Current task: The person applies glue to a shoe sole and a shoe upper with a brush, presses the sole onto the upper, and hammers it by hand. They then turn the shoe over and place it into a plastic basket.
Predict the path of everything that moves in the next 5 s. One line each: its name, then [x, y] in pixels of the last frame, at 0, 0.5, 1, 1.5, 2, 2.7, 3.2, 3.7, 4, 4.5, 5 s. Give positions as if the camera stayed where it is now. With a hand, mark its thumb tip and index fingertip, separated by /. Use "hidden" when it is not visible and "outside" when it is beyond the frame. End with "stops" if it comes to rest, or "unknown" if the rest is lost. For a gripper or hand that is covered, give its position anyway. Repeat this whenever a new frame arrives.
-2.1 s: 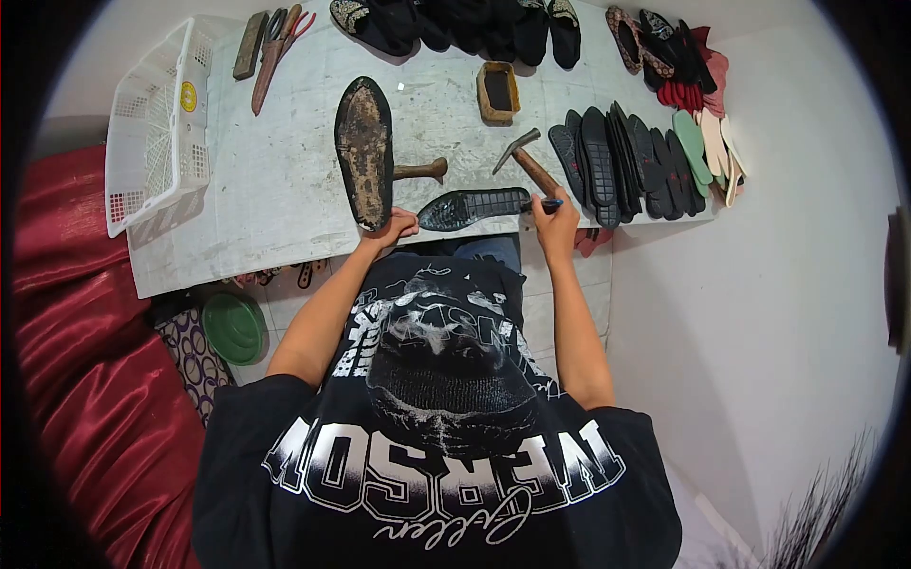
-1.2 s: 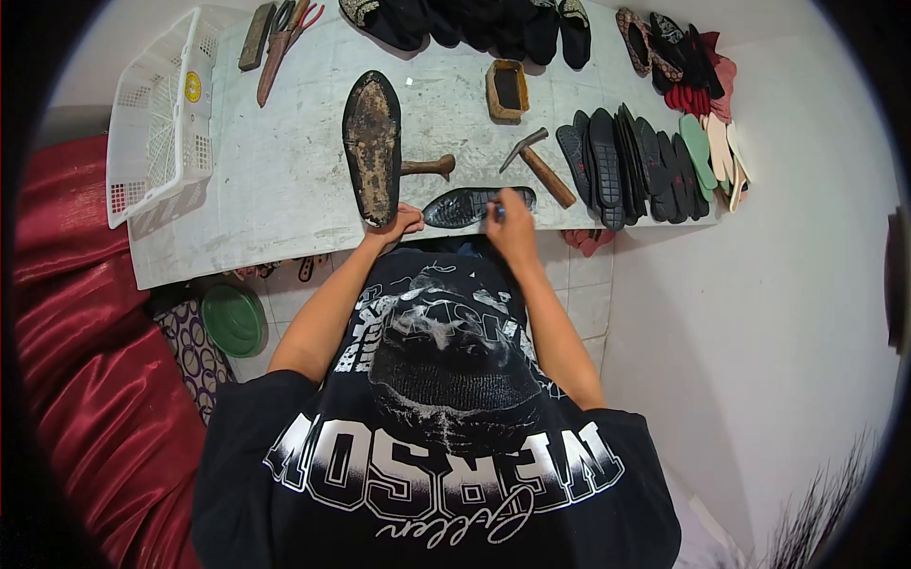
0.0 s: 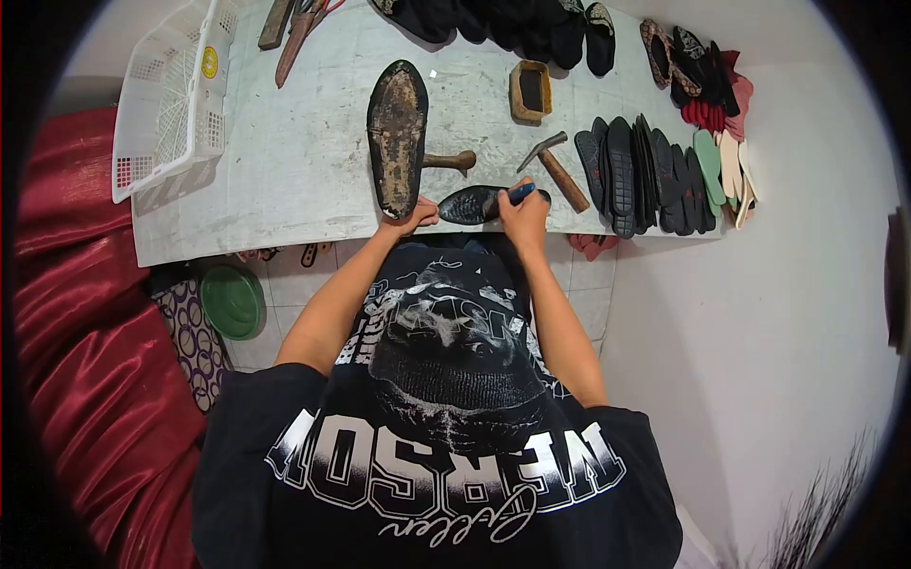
blue-handled glue brush: [518, 193] [522, 201] [531, 203] [523, 194] [535, 204] [535, 188] [525, 190] [534, 206] [543, 205] [572, 212] [500, 203]
right hand: [501, 192]/[511, 196] [504, 197]/[517, 204] [517, 198]/[525, 206] [507, 189]/[519, 194] [517, 197]/[526, 204] [519, 184]/[531, 190] [513, 189]/[523, 190] [519, 203]/[528, 206] [531, 199]/[539, 203] [553, 202]/[559, 207] [487, 200]/[495, 202]

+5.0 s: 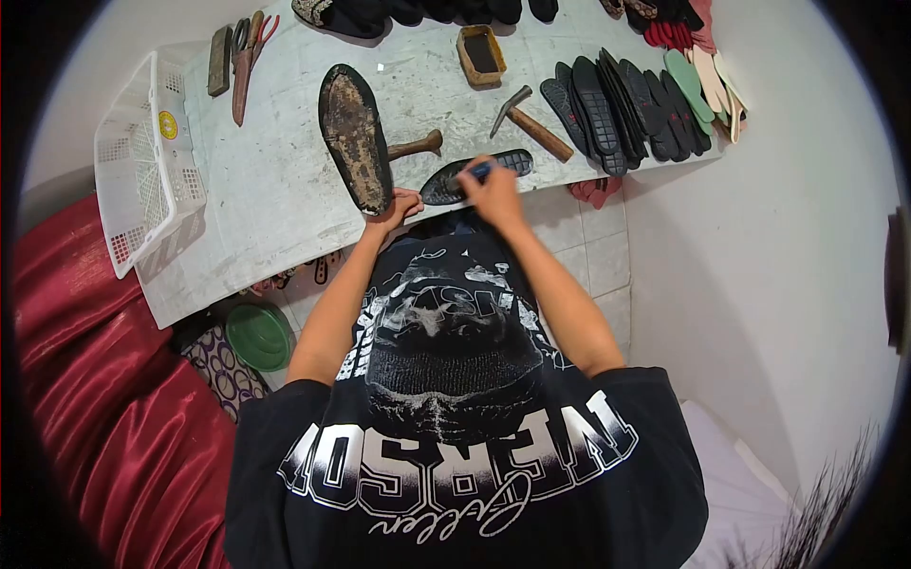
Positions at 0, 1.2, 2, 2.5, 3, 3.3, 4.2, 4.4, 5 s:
blue-handled glue brush: [475, 172] [457, 182] [545, 169] [503, 177] [465, 194] [552, 157] [497, 175] [488, 172] [497, 160]
right hand: [461, 173]/[470, 172] [443, 189]/[451, 182] [530, 164]/[536, 163] [488, 178]/[495, 177] [472, 195]/[467, 183] [533, 160]/[539, 158] [504, 181]/[499, 164] [478, 172]/[484, 166] [488, 159]/[495, 154]

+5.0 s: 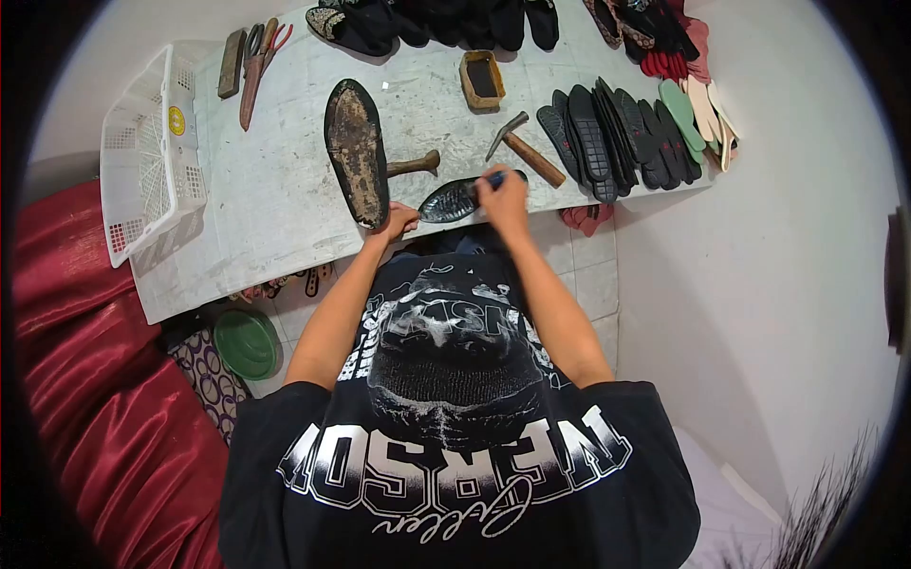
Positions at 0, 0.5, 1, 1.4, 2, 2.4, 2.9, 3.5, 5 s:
blue-handled glue brush: [491, 182] [457, 201] [443, 210] [547, 177] [546, 183] [515, 192] [455, 211] [462, 194] [446, 174]
left hand: [418, 213]/[416, 223] [418, 215]/[417, 225] [418, 215]/[416, 223] [418, 214]/[417, 221] [418, 213]/[417, 222] [417, 214]/[416, 224] [416, 213]/[415, 226] [416, 211]/[417, 221] [408, 231]/[407, 228]
right hand: [482, 181]/[489, 176] [464, 201]/[463, 191] [450, 216]/[443, 199] [531, 176]/[536, 170] [528, 183]/[533, 177] [502, 192]/[507, 190] [449, 213]/[450, 203] [451, 196]/[457, 190] [437, 185]/[438, 177]

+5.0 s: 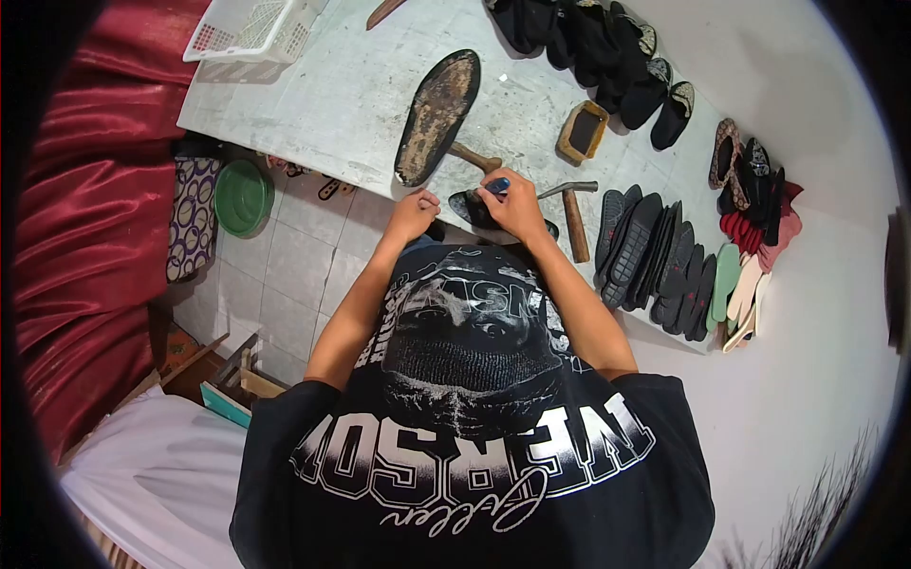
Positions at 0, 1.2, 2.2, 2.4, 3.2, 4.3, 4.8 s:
black rubber shoe sole: [487, 213] [575, 222] [557, 240] [558, 217] [312, 17] [377, 72] [374, 57]
blue-handled glue brush: [495, 186] [595, 157] stops
left hand: [433, 208]/[434, 205] [530, 182]/[540, 171] [459, 221]/[469, 203] [425, 193]/[434, 174] [451, 1]/outside [487, 58]/[495, 66] [496, 48]/[494, 66]
right hand: [481, 190]/[487, 184] [567, 220]/[576, 209] [565, 250]/[571, 213] [566, 226]/[575, 191] [442, 188]/[455, 191] [394, 168]/[434, 159] [395, 166]/[427, 157]

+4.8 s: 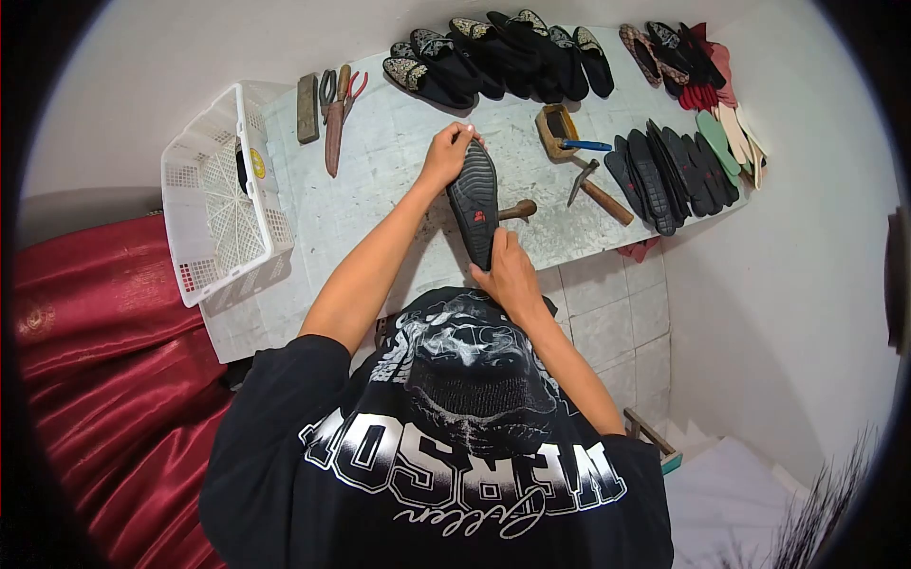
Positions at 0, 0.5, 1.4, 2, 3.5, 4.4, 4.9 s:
wooden-handled hammer: [599, 193] [599, 193] [587, 206] [505, 160] [519, 171] [513, 171] [528, 190]
left hand: [472, 124]/[479, 138] [476, 139]/[472, 142] [485, 169]/[453, 149] [495, 180]/[451, 152] [495, 195]/[458, 148] [504, 197]/[472, 149] [492, 200]/[462, 154]
right hand: [478, 266]/[498, 242] [496, 262]/[522, 237] [584, 224]/[588, 218] [496, 171]/[501, 168] [512, 176]/[509, 172] [512, 183]/[525, 182] [522, 198]/[527, 198]

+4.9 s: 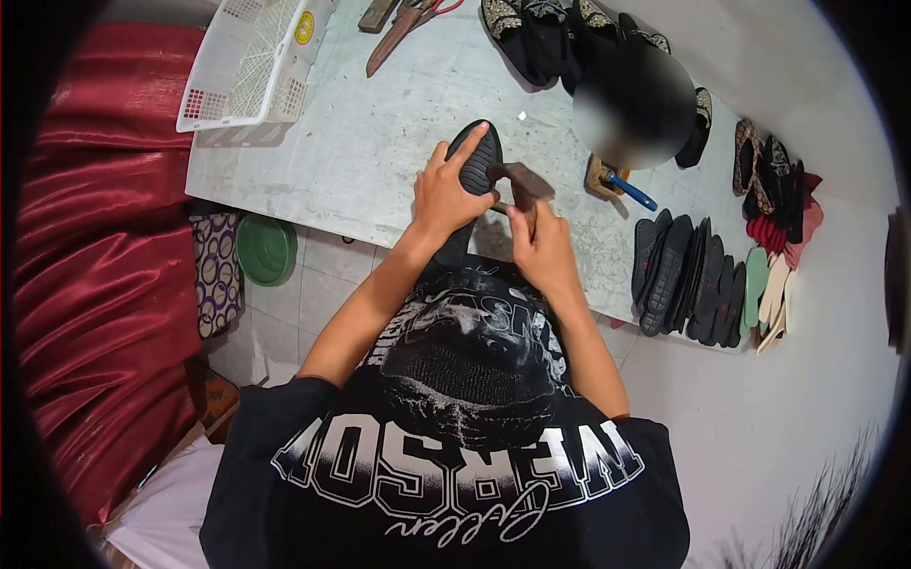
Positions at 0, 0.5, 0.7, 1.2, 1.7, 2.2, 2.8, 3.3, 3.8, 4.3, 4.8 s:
wooden-handled hammer: [524, 203] [525, 206] [539, 192] [531, 225] [522, 223] [524, 189] [521, 169] [505, 166] [514, 148] [495, 169] [478, 180]
left hand: [488, 190]/[484, 124] [496, 199]/[483, 127] [489, 203]/[485, 127] [482, 196]/[483, 127] [490, 202]/[484, 128] [483, 203]/[480, 133] [484, 208]/[445, 151] [487, 212]/[459, 156] [462, 194]/[462, 219] stops
right hand: [513, 208]/[521, 210] [510, 217]/[518, 206] [527, 201]/[531, 214] [517, 232]/[524, 215] [509, 229]/[524, 226] [504, 202]/[515, 195] [505, 180]/[523, 188] [489, 176]/[500, 156] [490, 162]/[509, 155] [476, 178]/[493, 175] [464, 192]/[485, 196]

